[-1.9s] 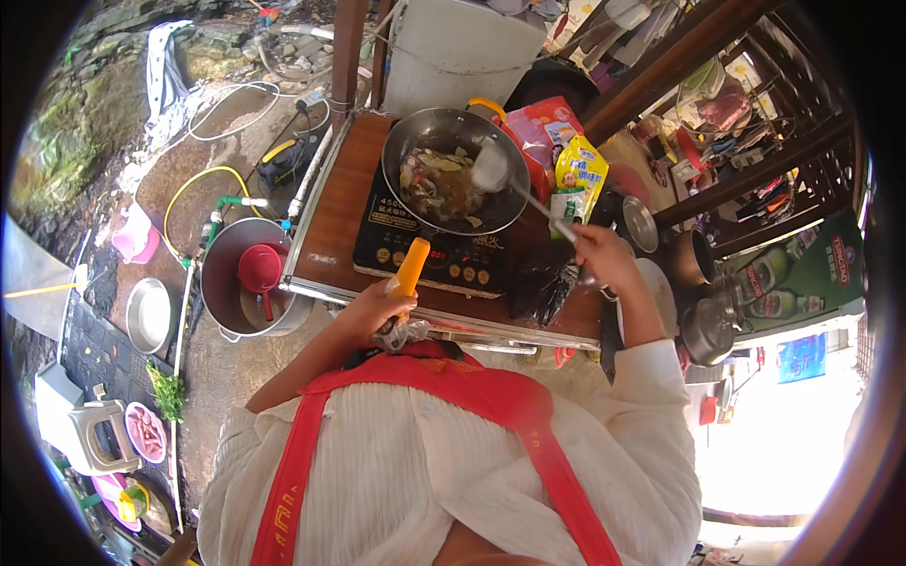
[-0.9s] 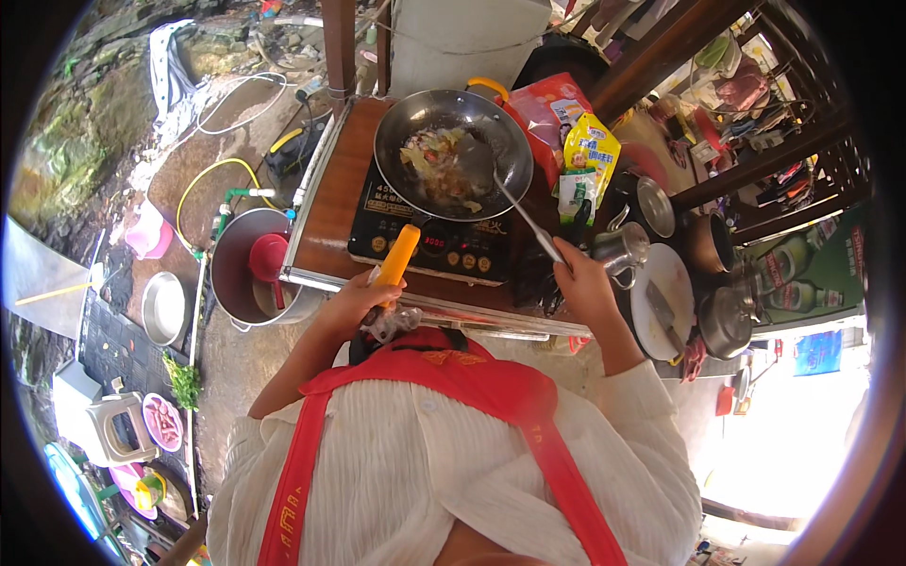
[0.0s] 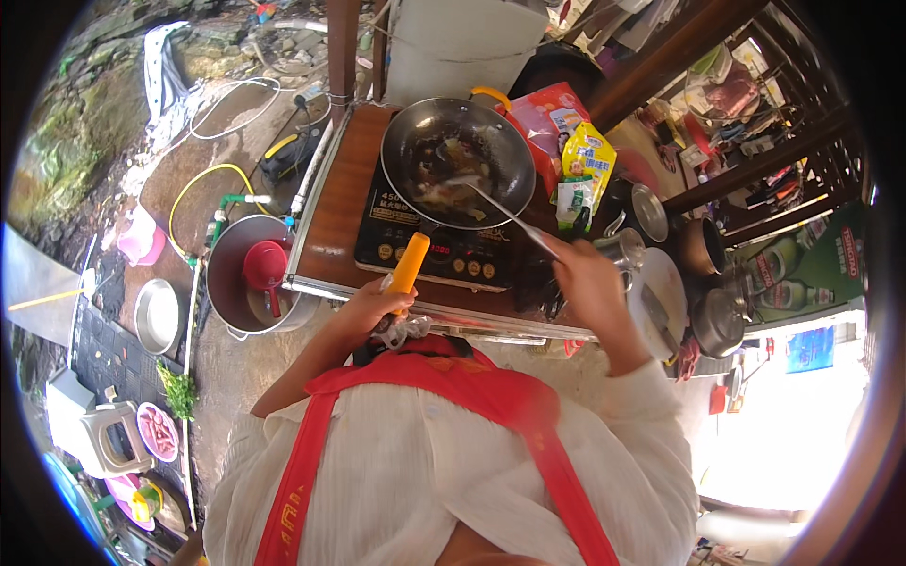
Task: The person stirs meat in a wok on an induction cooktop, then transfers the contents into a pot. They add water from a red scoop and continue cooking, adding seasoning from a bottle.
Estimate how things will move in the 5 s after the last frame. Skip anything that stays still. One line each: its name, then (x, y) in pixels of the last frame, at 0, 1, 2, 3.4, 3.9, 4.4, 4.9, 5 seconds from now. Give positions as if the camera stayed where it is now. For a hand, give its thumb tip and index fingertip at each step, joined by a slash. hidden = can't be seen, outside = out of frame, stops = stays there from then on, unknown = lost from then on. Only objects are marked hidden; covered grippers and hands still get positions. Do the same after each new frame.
long metal spatula: (507, 214) (498, 212) (509, 217) (534, 211) (538, 201) (520, 193) (507, 194) (507, 208)
right hand: (560, 267)/(543, 235) (557, 251)/(546, 240) (565, 257)/(556, 244) (583, 238)/(574, 233) (583, 229)/(576, 228) (560, 220)/(555, 229) (551, 220)/(542, 223) (561, 230)/(552, 232)

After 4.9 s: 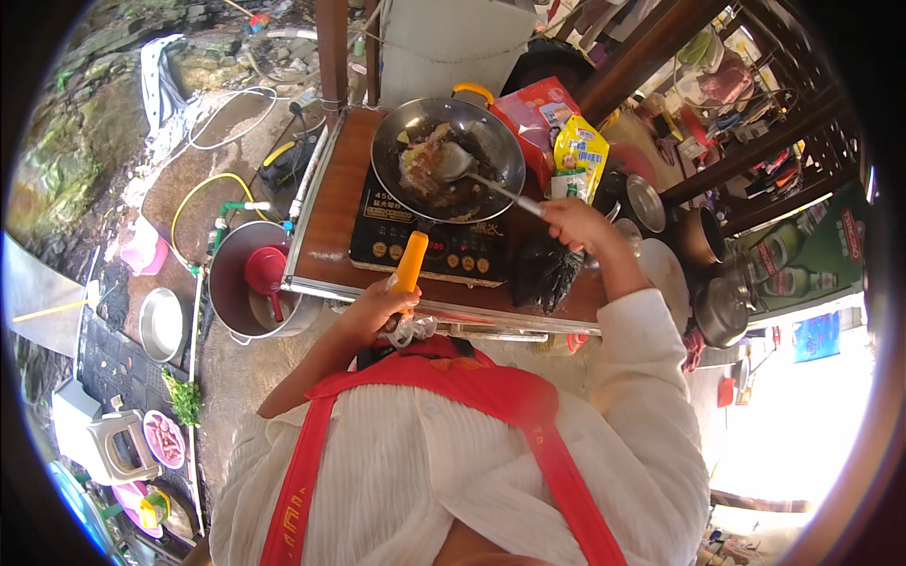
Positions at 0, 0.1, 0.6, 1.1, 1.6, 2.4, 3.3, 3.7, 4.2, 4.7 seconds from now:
long metal spatula: (498, 188) (498, 202) (498, 206) (472, 178) (495, 224) (487, 213) stops
small clear plastic bag of spices: (412, 330) (412, 330) (409, 333) (409, 331) (411, 329) (402, 333) (482, 385) (530, 379) (612, 360) (642, 345)
left hand: (414, 297)/(416, 297) (415, 298)/(416, 298) (413, 299)/(415, 298) (412, 299)/(414, 295) (414, 298)/(416, 297) (356, 311)/(374, 318) (473, 359)/(475, 366) (515, 379)/(515, 369) (578, 351)/(600, 341) (600, 319)/(606, 312)
right hand: (542, 212)/(534, 215) (552, 221)/(544, 224) (559, 226)/(551, 227) (521, 221)/(506, 199) (561, 281)/(535, 246) (506, 315)/(507, 284) (486, 361)/(488, 354) (527, 388)/(543, 357) (585, 369)/(577, 342) (620, 329)/(613, 327)

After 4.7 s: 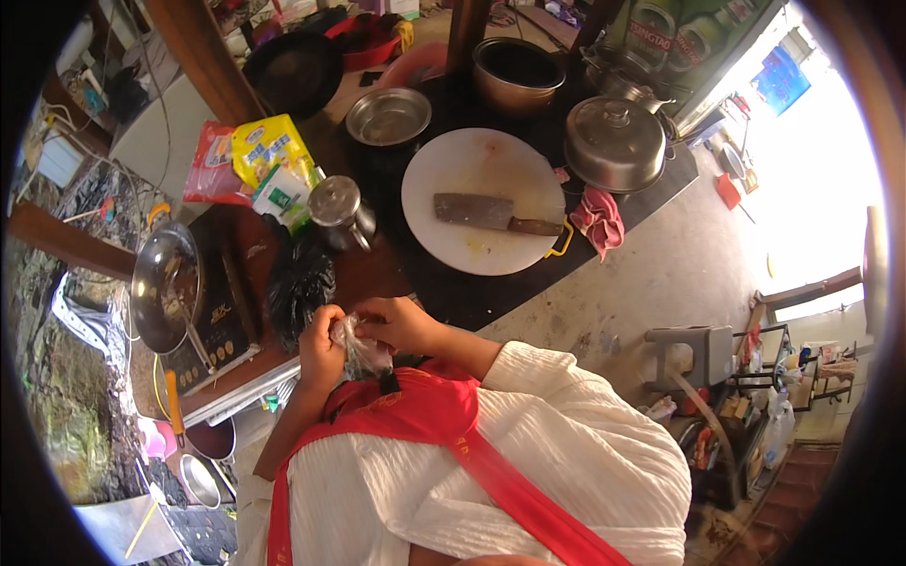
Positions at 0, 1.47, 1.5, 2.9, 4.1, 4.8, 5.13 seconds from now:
steel wok with orange handles: (167, 287) (167, 287) (167, 287) (164, 290) (626, 290) (714, 171) (690, 113)
long metal spatula: (190, 323) (190, 323) (190, 323) (165, 339) (683, 382) (753, 219) (760, 152)
small clear plastic bag of spices: (362, 351) (369, 285) stops
left hand: (342, 325)/(339, 316) (332, 288)/(336, 286) (332, 287)/(336, 285) (179, 397)/(181, 391) (556, 428)/(547, 422) (716, 242)/(708, 240) (720, 188)/(715, 189)
right hand: (359, 329)/(356, 329) (404, 252)/(399, 244) (406, 250)/(402, 242) (206, 388)/(192, 355) (691, 435)/(698, 404) (770, 266)/(759, 250) (775, 192)/(765, 178)

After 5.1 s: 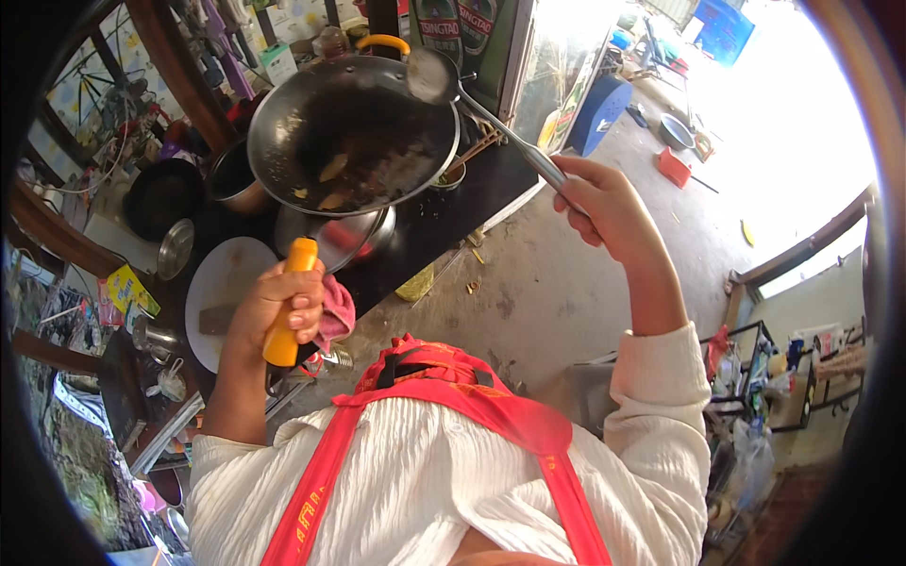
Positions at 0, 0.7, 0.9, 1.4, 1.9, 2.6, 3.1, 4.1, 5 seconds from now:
steel wok with orange handles: (354, 137) (335, 79) (340, 75) (320, 91) (311, 96) (331, 96) (347, 89) (347, 79) (338, 81)
long metal spatula: (494, 123) (395, 75) (374, 86) (360, 125) (356, 122) (376, 122) (395, 116) (385, 109) (448, 72)
long metal skimmer ladle: hidden (443, 60) (443, 60) (408, 77) (446, 84) (503, 57) (486, 110) (489, 80) (489, 80)
left hand: (311, 273)/(314, 273) (334, 148)/(333, 156) (360, 142)/(359, 153) (369, 166)/(367, 177) (350, 171)/(351, 178) (356, 163)/(356, 171) (377, 158)/(375, 164) (383, 148)/(379, 152) (356, 154)/(347, 159)
right hand: (566, 188)/(548, 165) (442, 84)/(427, 70) (441, 78)/(422, 67) (453, 88)/(445, 81) (487, 107)/(480, 95) (541, 111)/(533, 107) (505, 148)/(507, 136) (442, 113)/(424, 90) (498, 82)/(486, 77)

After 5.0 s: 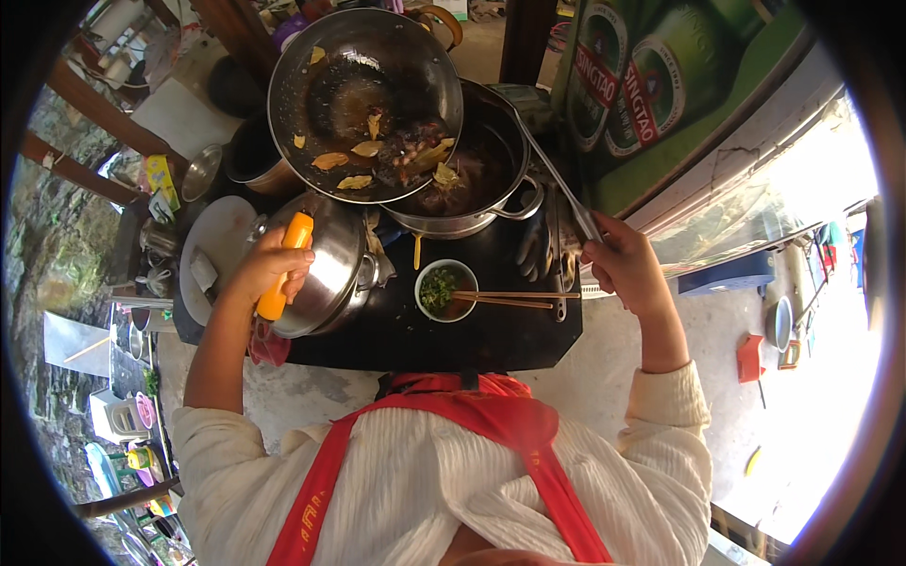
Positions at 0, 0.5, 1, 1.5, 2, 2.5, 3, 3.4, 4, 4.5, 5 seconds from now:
steel wok with orange handles: (365, 108) (373, 98) (381, 91) (387, 85) (382, 77) (392, 68) (415, 79) (416, 82) (406, 78) (401, 74) (413, 79)
long metal spatula: (545, 163) (510, 156) (494, 161) (463, 145) (465, 179) (436, 175) (474, 166) (517, 197) (519, 181) (456, 167) (453, 184)
left hand: (310, 256)/(303, 250) (310, 247)/(301, 241) (304, 249)/(302, 227) (304, 247)/(300, 225) (304, 248)/(301, 223) (320, 240)/(319, 220) (327, 240)/(323, 216) (325, 242)/(317, 215) (334, 249)/(327, 231) (340, 250)/(335, 234) (346, 250)/(342, 233)
right hand: (588, 247)/(585, 214) (552, 242)/(558, 206) (533, 243)/(542, 206) (505, 222)/(514, 180) (520, 247)/(521, 207) (484, 246)/(487, 204) (523, 242)/(526, 202) (573, 260)/(571, 225) (567, 262)/(570, 225) (516, 250)/(517, 211) (499, 264)/(502, 222)

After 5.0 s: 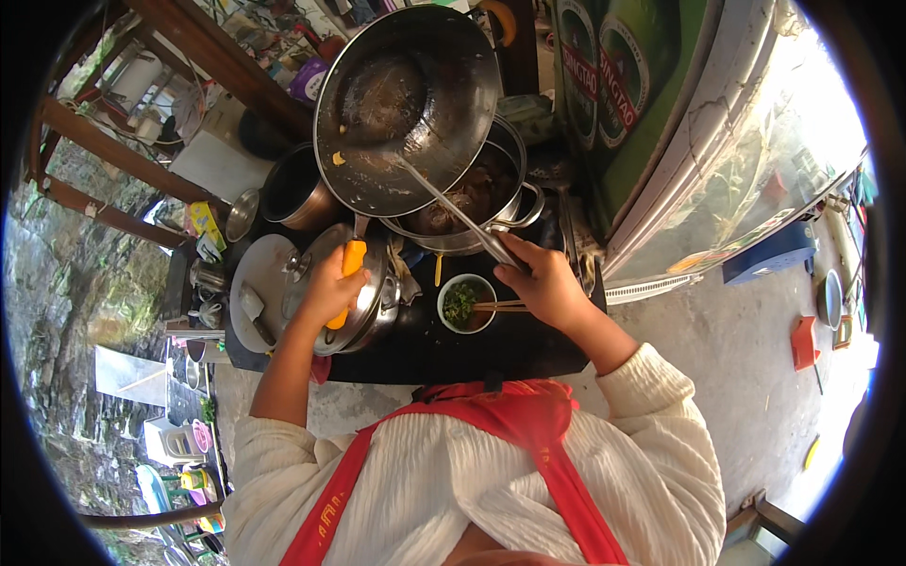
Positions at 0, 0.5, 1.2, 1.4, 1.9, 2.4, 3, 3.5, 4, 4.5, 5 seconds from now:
steel wok with orange handles: (405, 112) (424, 118) (415, 111) (414, 117) (418, 120) (418, 124) (410, 123) (400, 121) (392, 120) (346, 131) (300, 171)
long metal spatula: (446, 202) (490, 183) (469, 202) (517, 208) (520, 203) (501, 181) (477, 175) (475, 171) (478, 196) (516, 242) (501, 227)
left hand: (366, 273)/(362, 258) (367, 270)/(360, 255) (368, 267)/(361, 255) (362, 268)/(348, 249) (360, 278)/(346, 258) (368, 285)/(351, 266) (365, 286)/(351, 270) (364, 288)/(351, 275) (367, 287)/(350, 269) (355, 300)/(341, 282) (336, 333)/(331, 318)
right hand: (498, 272)/(498, 231) (563, 244)/(554, 207) (526, 260)/(524, 223) (579, 254)/(571, 218) (576, 256)/(573, 219) (564, 249)/(561, 210) (536, 240)/(530, 202) (532, 239)/(526, 197) (545, 263)/(540, 224) (596, 297)/(587, 261) (569, 299)/(570, 262)

